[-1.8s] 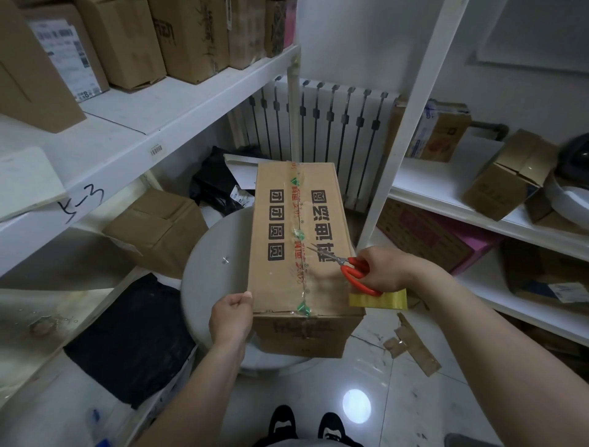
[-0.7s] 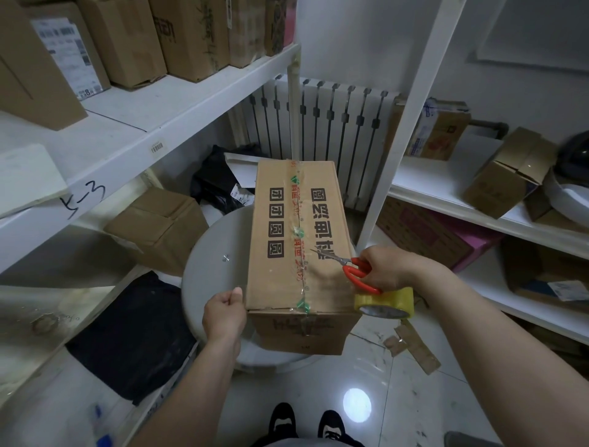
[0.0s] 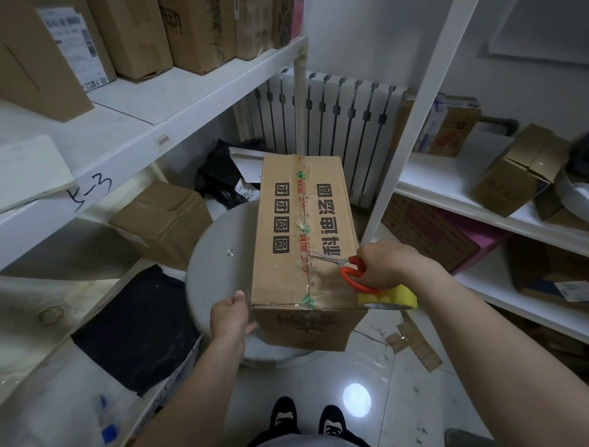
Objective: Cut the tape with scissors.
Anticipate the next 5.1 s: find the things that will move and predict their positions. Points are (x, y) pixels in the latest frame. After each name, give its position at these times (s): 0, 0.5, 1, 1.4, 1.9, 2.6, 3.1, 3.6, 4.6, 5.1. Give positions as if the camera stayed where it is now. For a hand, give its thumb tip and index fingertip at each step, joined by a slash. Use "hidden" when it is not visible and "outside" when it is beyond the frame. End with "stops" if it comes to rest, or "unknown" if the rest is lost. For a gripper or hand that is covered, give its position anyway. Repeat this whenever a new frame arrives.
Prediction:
cardboard box with black Chinese lettering: (305, 241) (305, 241) (305, 241) (305, 241) (305, 241) (315, 235) (316, 233) stops
red-handled scissors: (348, 267) (350, 268) (347, 266) (349, 264) (357, 265) (388, 255) (387, 252) (387, 261) (389, 259) (421, 260)
yellow tape roll: (387, 298) (387, 300) (385, 298) (385, 298) (397, 298) (392, 288) (408, 284) (411, 297) (391, 290) (396, 287)
left hand: (239, 293)/(244, 303) (241, 290)/(249, 297) (238, 288)/(250, 297) (249, 296)/(258, 295) (275, 269)/(267, 264) (340, 304)/(322, 257) (339, 301)/(323, 257) (336, 301)/(320, 264) (385, 290)/(381, 275) (387, 275)/(395, 275)
right hand: (344, 273)/(364, 272) (347, 275)/(364, 274) (344, 272)/(362, 271) (345, 270)/(363, 267) (351, 269)/(370, 270) (377, 277)/(383, 264) (386, 262)/(394, 253) (384, 280)/(394, 267) (381, 274)/(391, 259) (405, 254)/(413, 270)

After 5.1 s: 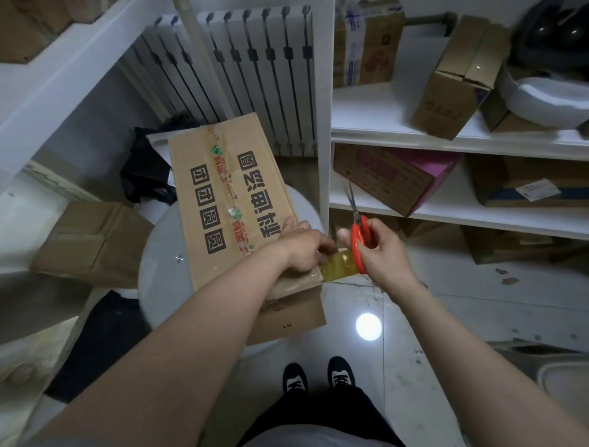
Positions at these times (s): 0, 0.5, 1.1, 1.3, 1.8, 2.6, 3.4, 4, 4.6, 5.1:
cardboard box with black Chinese lettering: (241, 223) (227, 227) (202, 229) (200, 231) (200, 231) (200, 231) (200, 231) (200, 231) (195, 223) (199, 228)
red-handled scissors: (358, 230) (352, 287) (328, 293) (329, 292) (322, 289) (310, 283) (325, 206) (331, 208) (317, 236) (307, 241)
yellow tape roll: (340, 265) (325, 261) (308, 242) (308, 243) (309, 243) (311, 246) (281, 223) (302, 221) (295, 237) (294, 240)
left hand: (330, 253)/(341, 247) (315, 253)/(320, 248) (294, 241)/(295, 238) (294, 238)/(296, 235) (293, 237)/(295, 234) (295, 231)/(297, 237) (256, 209)/(267, 210) (263, 216)/(275, 212) (280, 255)/(282, 266) (213, 219)/(218, 204)
right hand: (337, 231)/(354, 241) (336, 278)/(334, 305) (312, 286)/(317, 319) (314, 286)/(320, 320) (306, 281)/(310, 312) (293, 275)/(303, 299) (308, 219)/(316, 211) (315, 223)/(318, 221) (301, 239)/(310, 248) (303, 240)/(308, 253)

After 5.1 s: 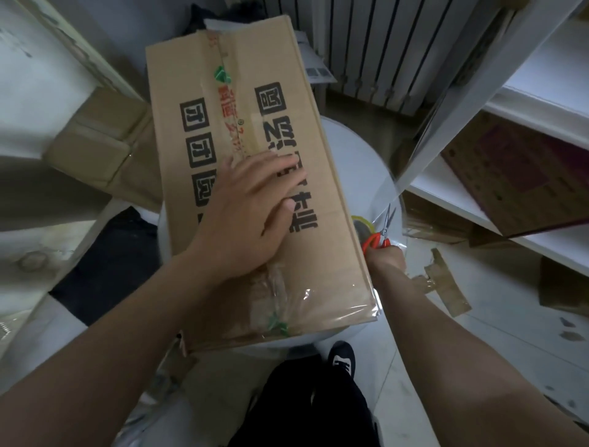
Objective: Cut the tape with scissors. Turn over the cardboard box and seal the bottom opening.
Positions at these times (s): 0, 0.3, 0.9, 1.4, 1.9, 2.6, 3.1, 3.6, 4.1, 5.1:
cardboard box with black Chinese lettering: (253, 189) (253, 190) (255, 198) (252, 202) (263, 197) (219, 206) (235, 216) (223, 208) (223, 205) (227, 211)
red-handled scissors: (379, 237) (382, 228) (361, 297) (374, 276) (324, 154) (296, 272) (372, 176) (411, 212) (361, 275) (348, 289)
yellow tape roll: (363, 230) (360, 225) hidden hidden hidden (344, 245) stops
left hand: (288, 196)/(298, 170) (258, 221)/(267, 190) (263, 309)/(213, 249) (179, 261)/(141, 228) (182, 167)/(179, 165) (148, 99)/(158, 104) (191, 130)/(165, 95) (282, 159)/(278, 136) (297, 141)/(295, 114) (152, 172)/(86, 139)
right hand: (375, 235)/(374, 251) (367, 224)/(372, 238) (324, 292)/(375, 262) (363, 248)/(379, 252) (309, 160)/(326, 164) (277, 267)/(275, 271) (344, 174)/(355, 177) (402, 202)/(396, 224) (349, 272)/(350, 292) (404, 97)/(414, 97)

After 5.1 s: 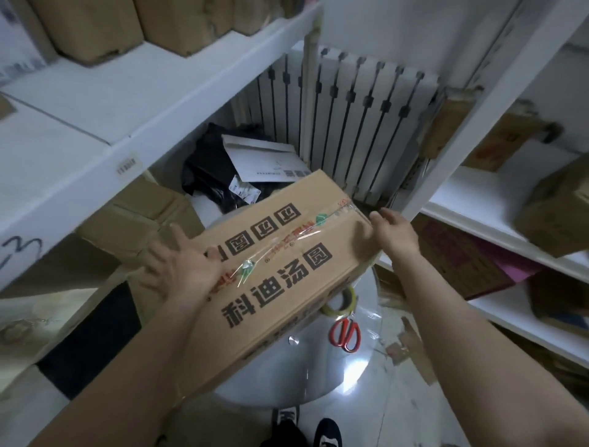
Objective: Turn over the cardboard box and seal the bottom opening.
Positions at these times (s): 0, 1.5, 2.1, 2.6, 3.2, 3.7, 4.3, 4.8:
cardboard box with black Chinese lettering: (253, 277) (249, 266) (239, 276) (217, 286) (232, 292) (220, 293) (230, 289) (225, 292)
yellow tape roll: (339, 301) (339, 301) (339, 301) (339, 301) (339, 301) (339, 301) (351, 288) (371, 235)
left hand: (212, 247)/(169, 224) (171, 198)/(153, 195) (144, 224)/(123, 218) (104, 242)/(74, 243) (177, 254)/(140, 244) (328, 251)/(332, 227) (329, 229)/(335, 214) (366, 266)/(354, 199)
right hand: (375, 210)/(380, 208) (355, 251)/(362, 256) (333, 239)/(338, 236) (306, 244)/(311, 239) (331, 259)/(333, 252) (362, 272)/(355, 275) (344, 315)/(341, 306) (371, 259)/(364, 250)

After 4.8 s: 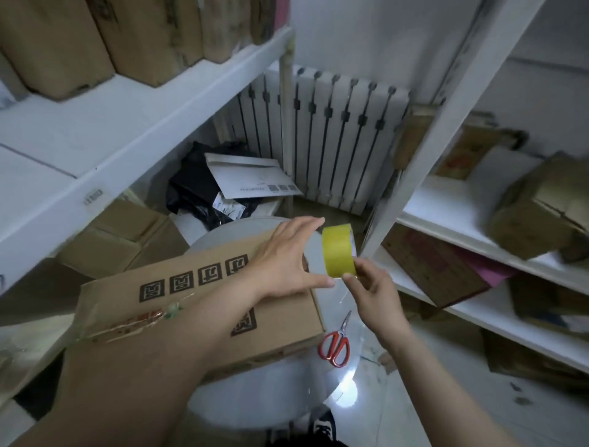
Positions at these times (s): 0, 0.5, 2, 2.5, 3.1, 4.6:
cardboard box with black Chinese lettering: (198, 313) (191, 324) stops
yellow tape roll: (339, 250) (338, 253) (310, 263) (313, 262) (309, 272) (298, 276)
left hand: (336, 280)/(323, 215) (336, 265)/(339, 221) (305, 229)/(313, 242) (323, 276)/(312, 231) (297, 240)/(308, 267) (297, 251)/(298, 263)
right hand: (342, 273)/(336, 263) (336, 269)/(327, 261) (313, 275)/(306, 256) (324, 249)/(309, 259) (310, 300)/(300, 263) (296, 300)/(290, 279)

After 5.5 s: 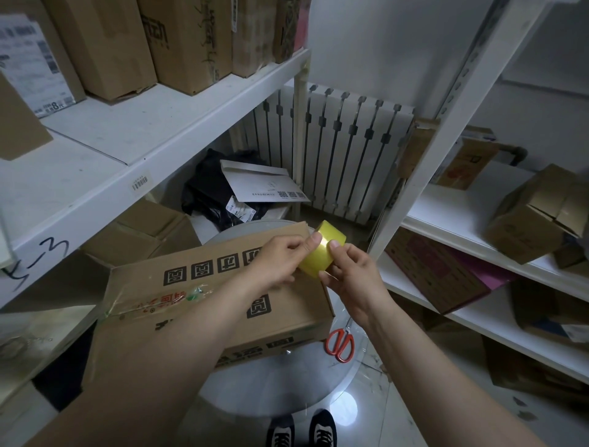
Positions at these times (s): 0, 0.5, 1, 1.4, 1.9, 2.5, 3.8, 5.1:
yellow tape roll: (321, 249) (322, 255) (322, 248) (325, 250) (321, 261) (317, 267) (322, 265) (305, 263)
left hand: (321, 233)/(315, 254) (314, 258)/(319, 253) (324, 235)/(309, 253) (325, 243)/(317, 249) (321, 255)/(318, 255) (313, 255)/(314, 257) (307, 268)/(325, 249) (304, 234)/(303, 249)
right hand: (329, 242)/(327, 254) (339, 241)/(328, 251) (336, 240)/(320, 246) (347, 235)/(333, 245) (323, 239)/(325, 233) (338, 240)/(320, 246) (338, 235)/(319, 238) (325, 271)/(315, 260)

